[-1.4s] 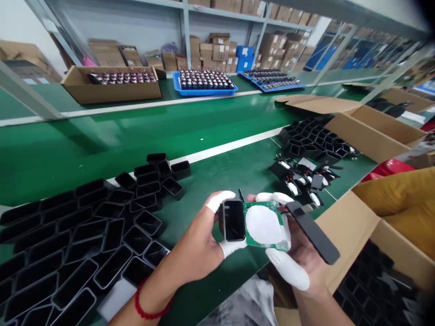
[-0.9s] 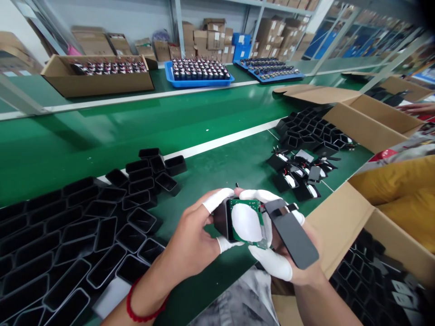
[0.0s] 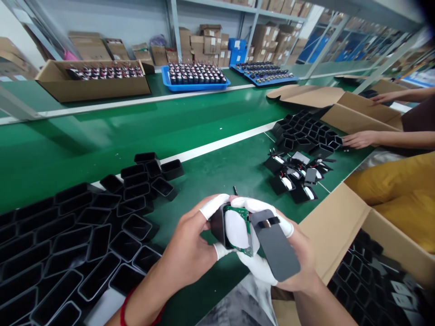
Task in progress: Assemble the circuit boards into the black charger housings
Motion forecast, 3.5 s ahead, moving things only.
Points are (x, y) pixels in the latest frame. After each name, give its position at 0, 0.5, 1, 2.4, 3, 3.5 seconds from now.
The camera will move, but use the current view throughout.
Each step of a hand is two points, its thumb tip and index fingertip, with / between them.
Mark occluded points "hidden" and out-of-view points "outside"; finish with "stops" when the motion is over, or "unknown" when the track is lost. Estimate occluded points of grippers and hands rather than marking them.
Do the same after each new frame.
black charger housing: (219, 225) (220, 225) (221, 228) (223, 221) (229, 227) (245, 231)
green circuit board with black plug cover: (237, 229) (236, 229) (237, 233) (233, 220) (236, 227) (250, 213)
left hand: (234, 240)/(237, 202) (234, 241)/(236, 202) (238, 248)/(242, 205) (236, 230)/(230, 195) (234, 234)/(238, 202) (237, 238)/(245, 207)
right hand: (241, 272)/(250, 214) (239, 268)/(245, 213) (240, 268)/(247, 212) (235, 213)/(226, 213) (232, 226)/(225, 218) (248, 242)/(250, 216)

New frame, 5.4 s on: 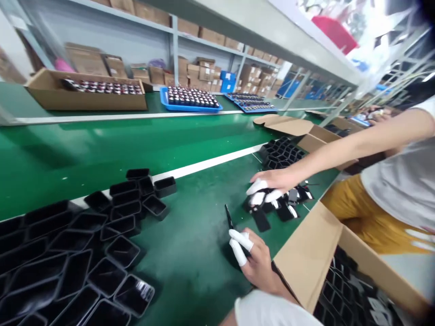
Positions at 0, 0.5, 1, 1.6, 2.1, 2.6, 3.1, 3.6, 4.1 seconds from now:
black charger housing: (253, 204) (253, 204) (239, 224) (253, 242) (245, 248) (223, 238) (210, 238) (218, 247) (223, 241)
green circuit board with black plug cover: (258, 198) (258, 198) (250, 230) (267, 238) (255, 244) (231, 238) (219, 238) (259, 244) hidden
right hand: (237, 245)/(227, 237) (269, 222)/(272, 203) (244, 225)/(252, 199) (232, 269)/(247, 226) (241, 267)/(241, 232) (237, 239)/(234, 221) (241, 224)/(240, 211) (268, 217)/(257, 211) (261, 220)/(245, 219)

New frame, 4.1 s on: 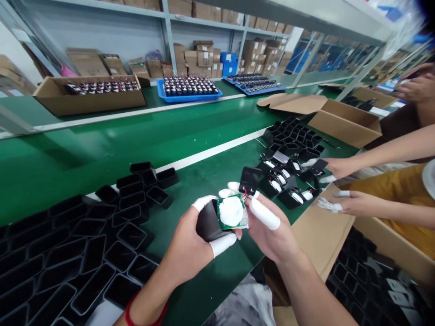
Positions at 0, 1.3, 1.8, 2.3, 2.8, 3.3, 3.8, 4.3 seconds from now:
black charger housing: (210, 222) (214, 229) (216, 230) (218, 231) (217, 231) (217, 230) (216, 228) (224, 231)
green circuit board with black plug cover: (232, 212) (240, 232) (235, 235) (236, 235) (234, 234) (233, 234) (228, 230) (229, 230)
left hand: (234, 233)/(219, 203) (242, 260)/(229, 204) (231, 237)/(232, 205) (237, 245)/(233, 208) (239, 250)/(232, 204) (235, 251)/(231, 203) (239, 253)/(232, 206) (242, 245)/(231, 209)
right hand: (249, 201)/(237, 202) (241, 266)/(255, 204) (237, 264)/(242, 211) (240, 264)/(244, 210) (236, 261)/(240, 207) (235, 258)/(236, 207) (228, 255)/(230, 202) (235, 245)/(240, 195)

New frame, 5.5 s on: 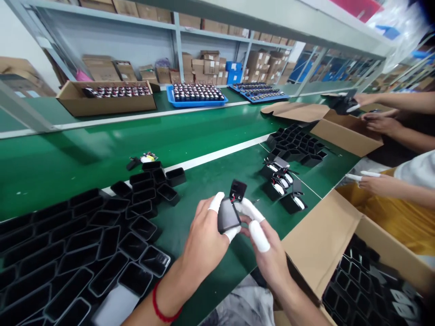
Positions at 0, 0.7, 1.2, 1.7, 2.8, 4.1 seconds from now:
black charger housing: (228, 216) (238, 221) (320, 171) hidden hidden hidden
green circuit board with black plug cover: (236, 209) (236, 203) (331, 167) hidden hidden hidden
black charger housing: (175, 177) (175, 177) (175, 177) (176, 176) (226, 204) (224, 216)
green circuit board with black plug cover: (148, 158) (148, 158) (148, 158) (148, 158) (252, 185) (248, 214)
left hand: (229, 224)/(224, 195) (239, 229)/(233, 200) (232, 245)/(237, 221) (180, 195)/(185, 184) (239, 215)/(233, 192) (240, 232)/(227, 195)
right hand: (248, 214)/(238, 205) (245, 214)/(236, 213) (321, 176)/(325, 169) unknown

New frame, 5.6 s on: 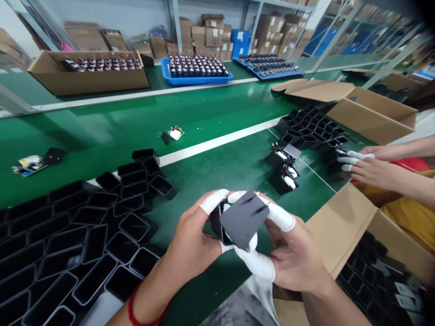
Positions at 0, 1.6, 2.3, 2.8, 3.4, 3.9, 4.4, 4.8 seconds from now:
black charger housing: (220, 223) (232, 224) (321, 202) (309, 171) (304, 167) stops
green circuit board with black plug cover: (241, 228) (240, 224) (317, 185) (316, 166) (312, 165) stops
green circuit board with black plug cover: (175, 133) (175, 133) (175, 133) (175, 133) (175, 133) (217, 83) (288, 93) (287, 218)
green circuit board with black plug cover: (31, 164) (31, 164) (31, 164) (31, 164) (31, 164) (172, 122) (211, 188) (203, 191)
left hand: (237, 229)/(236, 199) (227, 223)/(236, 200) (281, 234)/(268, 195) unknown
right hand: (238, 256)/(251, 200) (235, 223)/(229, 206) (326, 195)/(305, 189) (311, 166)/(311, 166) (250, 112)/(251, 111) (250, 116)/(251, 114) (298, 108)/(285, 92) (302, 209)/(282, 196)

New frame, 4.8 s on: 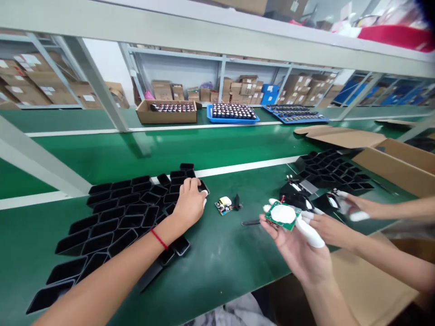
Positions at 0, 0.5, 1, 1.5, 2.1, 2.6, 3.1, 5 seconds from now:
black charger housing: (202, 188) (251, 216) (241, 211) (243, 212) (243, 213) (243, 216) (244, 217) (246, 217)
green circuit board with black plug cover: (283, 215) (277, 216) (256, 210) (257, 214) (256, 215) (256, 216) (255, 218) (252, 220)
left hand: (203, 200)/(204, 203) (251, 231)/(248, 193) (248, 229)/(253, 192) (247, 227)/(256, 194) (248, 228)/(258, 197) (247, 229)/(256, 201) (250, 230)/(254, 201) (235, 226)/(241, 205)
right hand: (298, 215)/(285, 206) (282, 238)/(293, 201) (257, 233)/(266, 195) (259, 235)/(263, 197) (259, 234)/(264, 198) (257, 237)/(262, 199) (253, 242)/(264, 197) (253, 219)/(246, 208)

